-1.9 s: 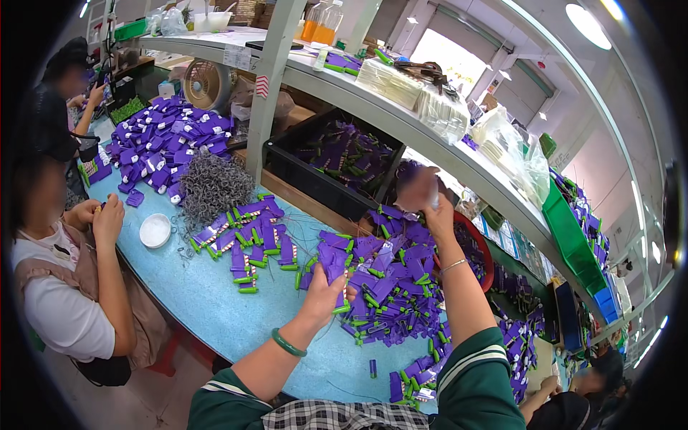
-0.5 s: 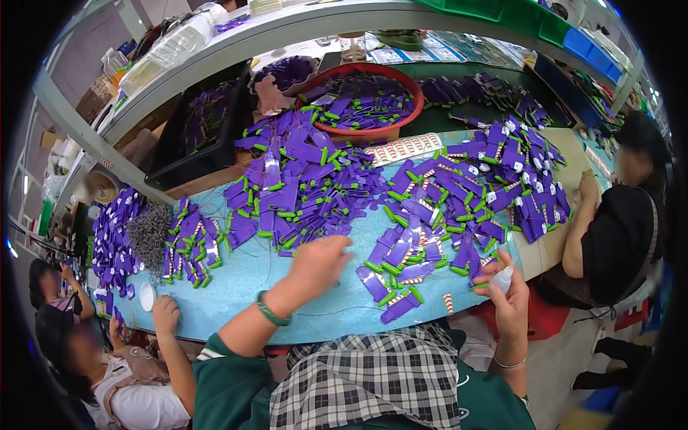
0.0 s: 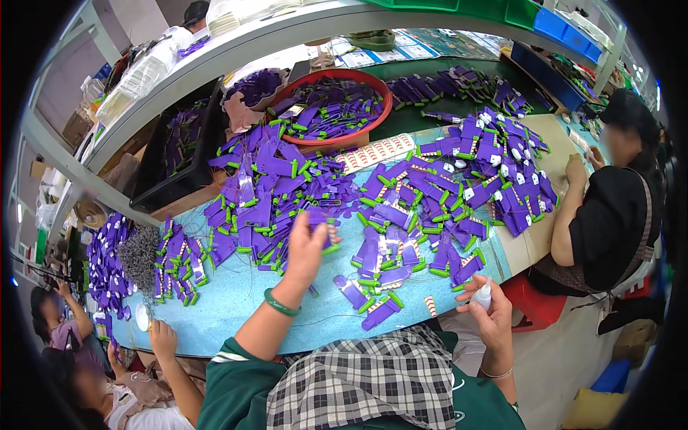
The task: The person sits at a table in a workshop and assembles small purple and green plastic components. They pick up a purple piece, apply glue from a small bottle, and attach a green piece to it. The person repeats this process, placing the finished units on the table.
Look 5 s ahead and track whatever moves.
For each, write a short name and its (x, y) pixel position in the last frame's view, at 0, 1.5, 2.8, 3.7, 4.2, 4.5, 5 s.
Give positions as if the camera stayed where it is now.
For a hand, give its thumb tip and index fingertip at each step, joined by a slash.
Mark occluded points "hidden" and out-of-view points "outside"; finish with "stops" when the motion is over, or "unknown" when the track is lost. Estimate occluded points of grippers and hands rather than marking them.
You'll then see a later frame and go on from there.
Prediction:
small white glue bottle: (482, 297) (463, 289) (395, 300) (355, 278) (380, 288) (372, 292) (373, 292)
bunch of purple and green plastic pieces: (320, 228) (376, 276) (334, 281) (342, 300) (330, 281) (332, 283) (335, 280)
left hand: (325, 223)/(324, 216) (373, 292)/(371, 276) (342, 290)/(348, 266) (351, 298)/(361, 281) (339, 284)/(347, 271) (340, 288)/(348, 272) (343, 295)/(351, 273)
right hand: (470, 303)/(473, 276) (451, 296)/(451, 272) (383, 304)/(390, 291) (352, 288)/(353, 271) (374, 294)/(379, 280) (371, 297)/(368, 284) (374, 296)/(369, 285)

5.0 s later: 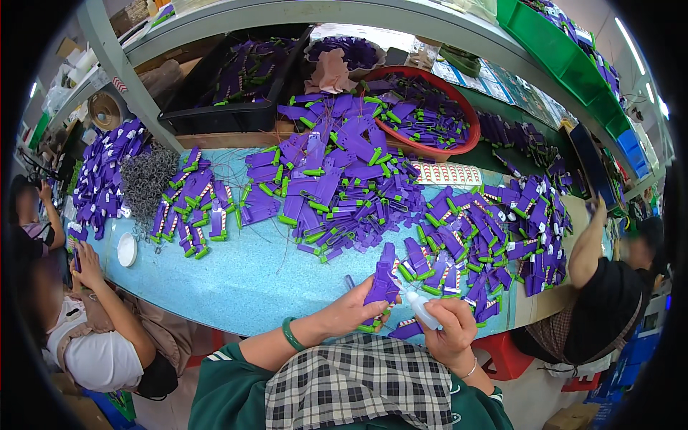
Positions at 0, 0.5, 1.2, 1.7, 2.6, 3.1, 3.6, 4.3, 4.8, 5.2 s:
small white glue bottle: (425, 312) (425, 316) (422, 319) (420, 318) (417, 321) (414, 323) (413, 321) (405, 325) (403, 323) (419, 325)
bunch of purple and green plastic pieces: (382, 286) (382, 287) (381, 285) (370, 282) (373, 283) (372, 282) (374, 282) (375, 277) (375, 278) (250, 200)
left hand: (388, 304)/(397, 284) (388, 301)/(393, 277) (389, 301)/(393, 278) (380, 292)/(384, 264) (381, 294)/(380, 266) (382, 293)/(389, 266) (383, 295)/(388, 266) (381, 289)/(375, 262) (379, 288)/(376, 263) (256, 199)/(252, 189)
right hand: (419, 314)/(428, 306) (424, 316)/(428, 308) (421, 319)/(425, 312) (414, 319)/(425, 310) (414, 322)/(420, 313) (411, 325)/(417, 316) (414, 324)/(415, 315) (408, 326)/(407, 320) (410, 326)/(405, 318) (422, 325)/(424, 318)

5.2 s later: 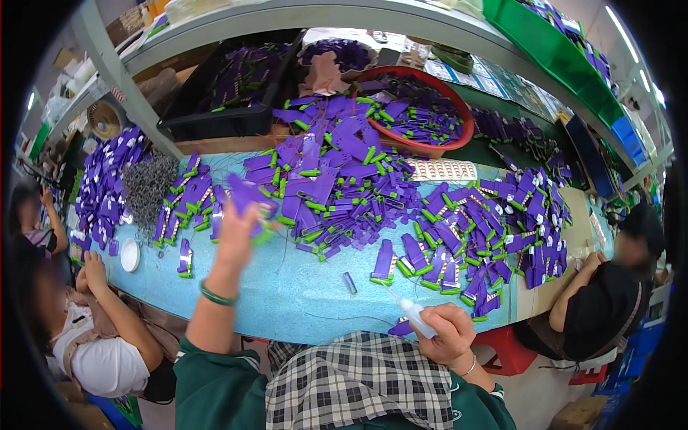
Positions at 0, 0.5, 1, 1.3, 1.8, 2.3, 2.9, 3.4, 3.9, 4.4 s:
small white glue bottle: (418, 319) (433, 325) (452, 334) (455, 336) (443, 331) (444, 332) (442, 330) (441, 326) (438, 310) (434, 308)
bunch of purple and green plastic pieces: (383, 262) (383, 262) (363, 221) (430, 262) (398, 270) (398, 267) (395, 278) (391, 279) (392, 288) (389, 289)
left hand: (254, 201)/(250, 192) (316, 211)/(311, 194) (363, 227)/(359, 211) (427, 268)/(429, 255) (383, 290)/(381, 279) (384, 284)/(385, 267) (378, 290)/(382, 270) (394, 292)/(392, 279) (401, 299)/(405, 287) (398, 301)/(400, 288)
right hand: (421, 319)/(422, 311) (430, 327)/(439, 320) (443, 333)/(461, 331) (442, 336)/(463, 334) (433, 334)/(452, 329) (435, 333)/(453, 329) (432, 333)/(449, 328) (431, 329)/(449, 322) (431, 314)/(444, 305) (429, 312)/(440, 304)

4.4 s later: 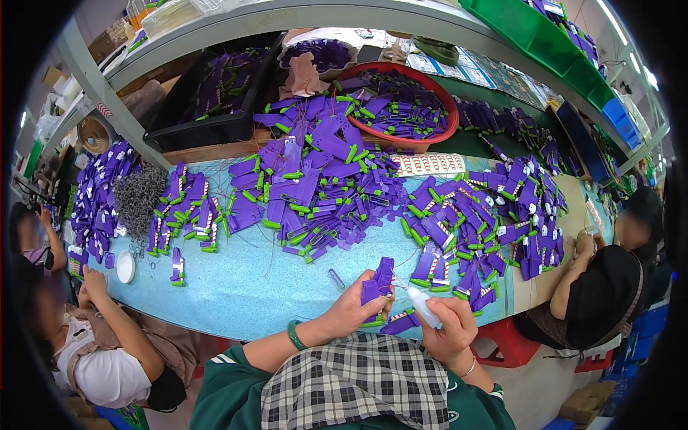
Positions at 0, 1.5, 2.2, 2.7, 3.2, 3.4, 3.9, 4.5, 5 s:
small white glue bottle: (424, 306) (416, 313) (413, 316) (409, 321) (408, 321) (409, 322) (402, 322) (441, 314) (470, 312)
bunch of purple and green plastic pieces: (376, 288) (369, 283) (372, 280) (371, 280) (372, 282) (370, 279) (370, 275) (223, 193) hidden
left hand: (387, 300)/(390, 287) (381, 292)/(384, 269) (382, 292)/(380, 272) (381, 291)/(386, 271) (380, 294)/(385, 275) (381, 290)/(382, 269) (379, 286)/(374, 267) (231, 197)/(223, 189) (337, 261)/(334, 244)
right hand: (419, 311)/(429, 302) (413, 316)/(419, 306) (413, 319)/(416, 309) (404, 324)/(413, 317) (409, 324)/(410, 315) (412, 325)/(411, 317) (406, 325)/(402, 316) (435, 315)/(448, 309) (461, 312)/(479, 308)

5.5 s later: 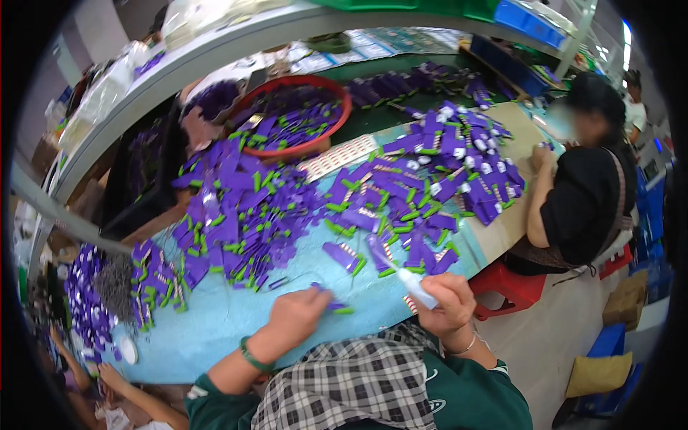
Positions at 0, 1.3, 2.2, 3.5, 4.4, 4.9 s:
small white glue bottle: (417, 288) (402, 280) (390, 283) (397, 289) (360, 293) (354, 293)
bunch of purple and green plastic pieces: (331, 302) (330, 267) (340, 289) (325, 298) (324, 290) (324, 291)
left hand: (315, 306)/(327, 295) (368, 287)/(379, 277) (338, 309)/(338, 291) (321, 313)/(312, 297) (331, 295)/(336, 286) (330, 297)/(336, 289)
right hand: (409, 289)/(421, 282) (398, 285)/(410, 274) (387, 289)/(397, 276) (391, 292)/(400, 282) (362, 296)/(356, 290) (361, 294)/(351, 287)

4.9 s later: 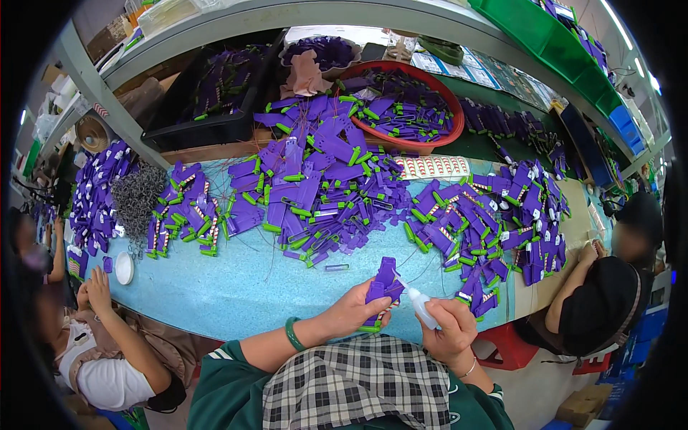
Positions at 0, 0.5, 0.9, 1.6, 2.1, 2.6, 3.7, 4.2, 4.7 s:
small white glue bottle: (424, 309) (422, 315) (416, 314) (421, 315) (420, 313) (415, 318) (411, 322) (412, 325) (405, 323)
bunch of purple and green plastic pieces: (382, 291) (379, 285) (384, 286) (367, 276) (370, 279) (373, 280) (376, 279) (374, 272) (376, 271)
left hand: (391, 301)/(396, 295) (388, 292)/(391, 280) (389, 298)/(392, 284) (375, 281)/(384, 270) (378, 288)/(385, 275) (378, 291)/(380, 271) (382, 292)/(391, 282) (379, 285)/(382, 268) (380, 288)/(376, 262)
right hand: (424, 311)/(427, 303) (423, 317)/(426, 311) (415, 317)/(418, 311) (414, 319)/(424, 313) (414, 317)/(424, 311) (410, 321)/(419, 314) (410, 325)/(414, 317) (411, 325)/(414, 319) (401, 326)/(406, 319)

